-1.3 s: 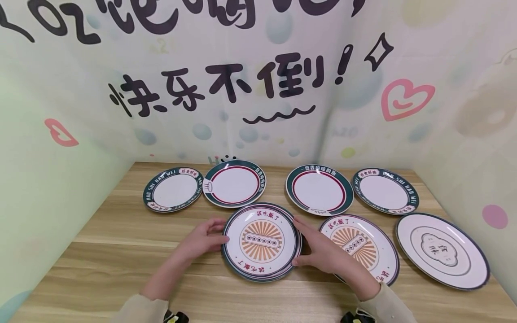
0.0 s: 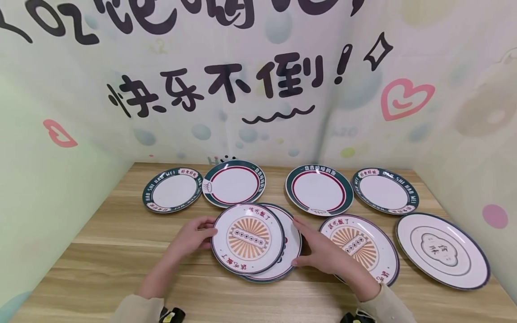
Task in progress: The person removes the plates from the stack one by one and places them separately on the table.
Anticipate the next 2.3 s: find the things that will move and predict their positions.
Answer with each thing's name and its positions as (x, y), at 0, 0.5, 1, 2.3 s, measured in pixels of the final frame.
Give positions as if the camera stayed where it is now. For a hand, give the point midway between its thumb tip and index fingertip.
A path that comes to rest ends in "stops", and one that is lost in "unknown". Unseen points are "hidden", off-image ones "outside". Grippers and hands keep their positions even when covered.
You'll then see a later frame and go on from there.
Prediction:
white plate with orange sunburst pattern: (248, 238) (229, 232) (202, 224) hidden
left hand: (217, 226) (196, 221) (168, 220) unknown

